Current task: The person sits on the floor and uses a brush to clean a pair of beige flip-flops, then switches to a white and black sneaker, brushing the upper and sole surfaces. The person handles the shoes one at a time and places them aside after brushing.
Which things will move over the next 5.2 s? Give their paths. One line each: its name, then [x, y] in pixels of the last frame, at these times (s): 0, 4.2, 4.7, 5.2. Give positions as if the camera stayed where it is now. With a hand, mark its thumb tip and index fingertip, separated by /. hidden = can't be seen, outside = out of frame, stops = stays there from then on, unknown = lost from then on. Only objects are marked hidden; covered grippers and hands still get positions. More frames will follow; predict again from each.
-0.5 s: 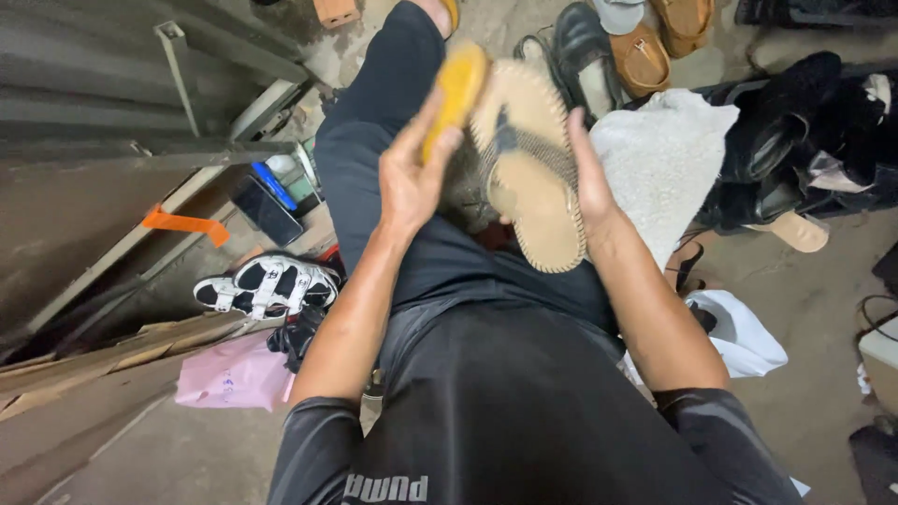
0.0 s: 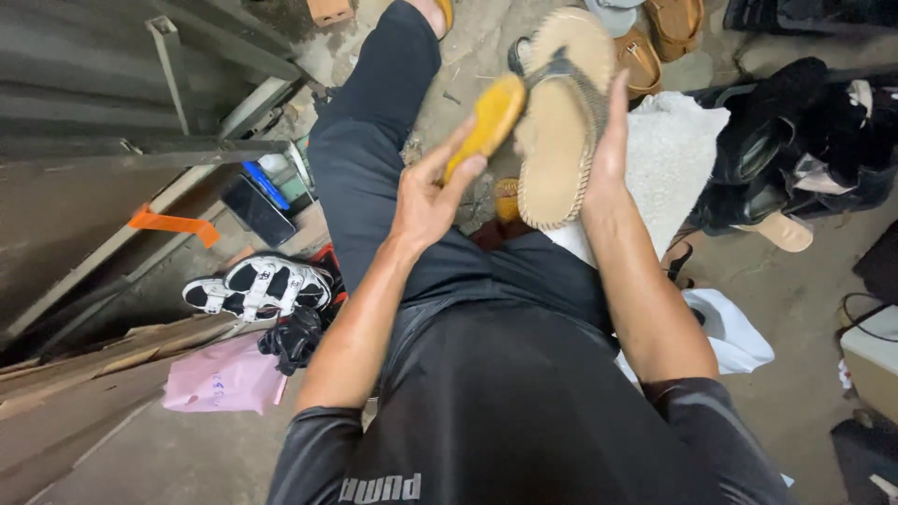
yellow wooden shoe brush: [487, 123] [278, 315] [209, 383] [395, 192]
white and black strap sandal: [278, 283] [278, 283] [216, 315] [499, 189]
left hand: [484, 169]/[475, 127] [270, 298]/[277, 289] [215, 360]/[225, 345] [426, 197]/[455, 175]

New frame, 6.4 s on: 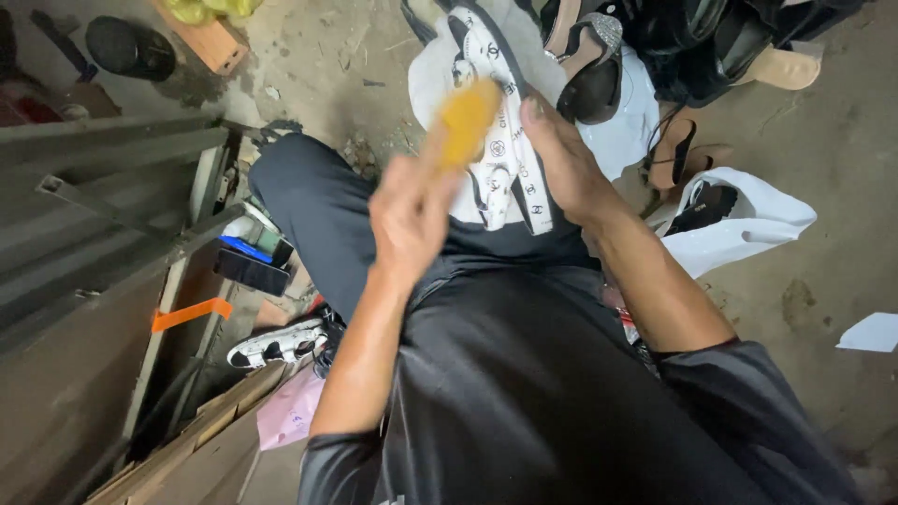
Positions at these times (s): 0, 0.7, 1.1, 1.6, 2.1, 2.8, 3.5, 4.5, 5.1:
yellow wooden shoe brush: [463, 126] [470, 123] [402, 88] [467, 91] [430, 99] [446, 136] [449, 152] [464, 213] [443, 134]
white and black strap sandal: [497, 123] [532, 145] [522, 150] [534, 148] [526, 143] [506, 96] [512, 102] [523, 71] [479, 105]
left hand: [455, 185]/[442, 148] [446, 161]/[439, 127] [404, 125]/[386, 85] [447, 132]/[431, 86] [424, 142]/[406, 102] [435, 186]/[420, 145] [453, 203]/[446, 173] [445, 243]/[444, 207] [440, 216]/[444, 205]
right hand: [535, 102]/[489, 113] [558, 91]/[520, 89] [549, 89]/[504, 98] [557, 85]/[508, 97] [556, 87]/[508, 98] [555, 77]/[514, 59] [563, 138]/[562, 104] [615, 49]/outside [536, 107]/[523, 55]

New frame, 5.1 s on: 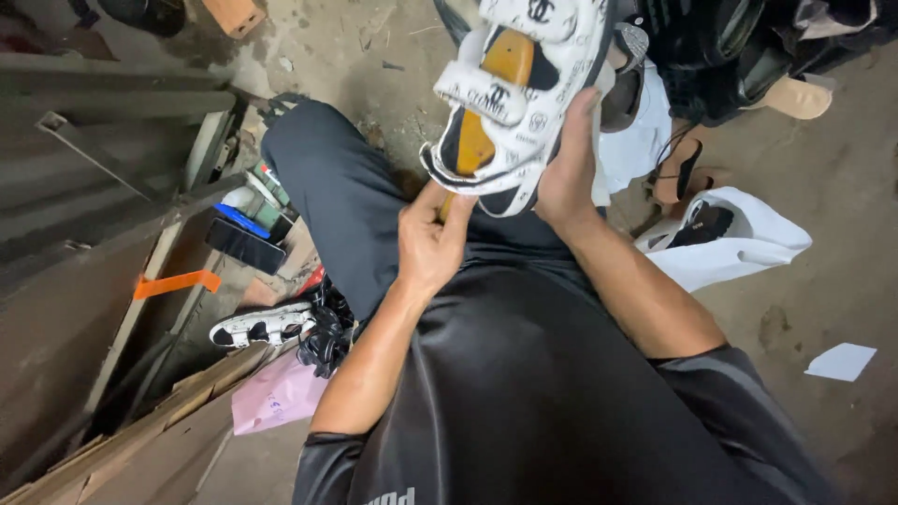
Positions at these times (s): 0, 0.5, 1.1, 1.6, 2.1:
yellow wooden shoe brush: [484, 115] [494, 175] [410, 160] [501, 139] [403, 158]
white and black strap sandal: [522, 91] [548, 71] [576, 72] [528, 94] [573, 138]
left hand: [472, 198]/[474, 189] [471, 219]/[474, 223] [394, 233]/[400, 228] [475, 208]/[473, 215] [392, 227]/[389, 181]
right hand: [585, 97]/[573, 46] [627, 44]/[577, 9] [654, 34]/[550, 14] [604, 86]/[542, 55] [632, 78]/[573, 84]

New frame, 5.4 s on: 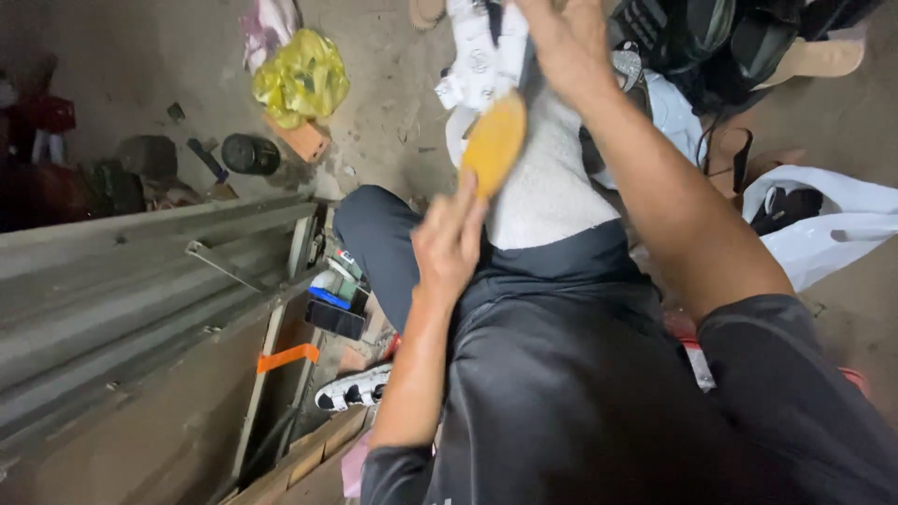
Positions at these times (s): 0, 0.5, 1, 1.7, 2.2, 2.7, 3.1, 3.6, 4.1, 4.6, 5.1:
yellow wooden shoe brush: [491, 149] [506, 207] [469, 148] [431, 102] [478, 191] [489, 175] [479, 185] [519, 181] [498, 179] [457, 146] [443, 155]
white and black strap sandal: [488, 56] [493, 125] [498, 150] [493, 146] [518, 113] [571, 83] [587, 104] [611, 104] [566, 136] [539, 196] [530, 194]
left hand: [474, 206]/[464, 181] [497, 238]/[480, 195] [471, 198]/[454, 156] [443, 149]/[427, 109] [467, 223]/[460, 183] [483, 211]/[467, 184] [483, 215]/[467, 180] [498, 217]/[491, 183] [492, 209]/[479, 169] [463, 200]/[447, 163] [440, 194]/[424, 155]
right hand: outside [468, 42]/[469, 30] [482, 28]/[460, 67] [485, 34]/[458, 36] [563, 26]/[553, 7] [630, 17]/[647, 4] [673, 49]/[679, 16] [686, 49]/[632, 32] [642, 44]/[589, 28] [629, 68]/[574, 50] [637, 67]/[581, 38]

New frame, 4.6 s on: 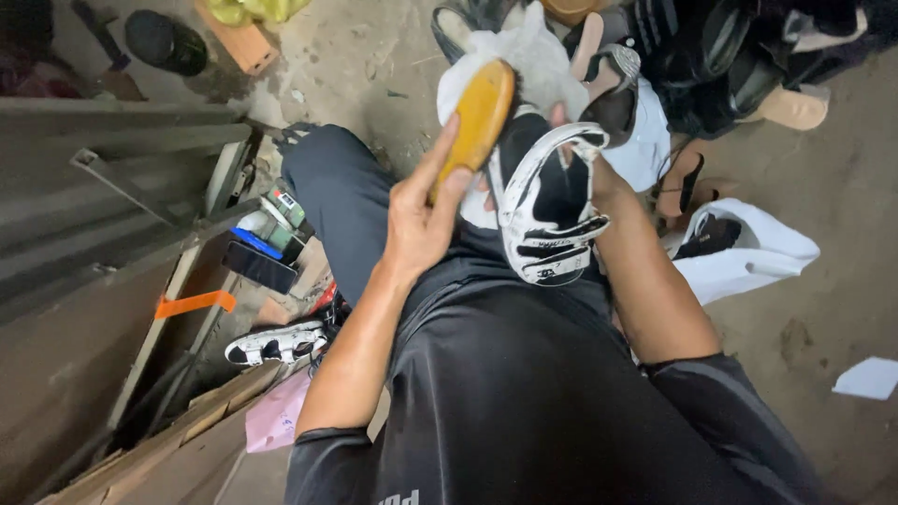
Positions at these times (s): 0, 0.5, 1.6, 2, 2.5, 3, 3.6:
yellow wooden shoe brush: [476, 123] [463, 132] [529, 154] [484, 109] [404, 89] [426, 94] [502, 214]
white and black strap sandal: [544, 196] [542, 195] [537, 98] [510, 154] [512, 191] [529, 197] [537, 131]
left hand: [468, 186]/[461, 140] [449, 176]/[442, 127] [513, 198]/[505, 158] [471, 203]/[453, 139] [401, 174]/[371, 105] [425, 152]/[404, 102] [478, 245]/[472, 198]
right hand: [676, 87]/[622, 48] [692, 91]/[639, 39] [629, 76]/[569, 92] [568, 160]/[537, 44] [561, 110]/[451, 143] [564, 81]/[483, 92] [601, 61]/[575, 62]

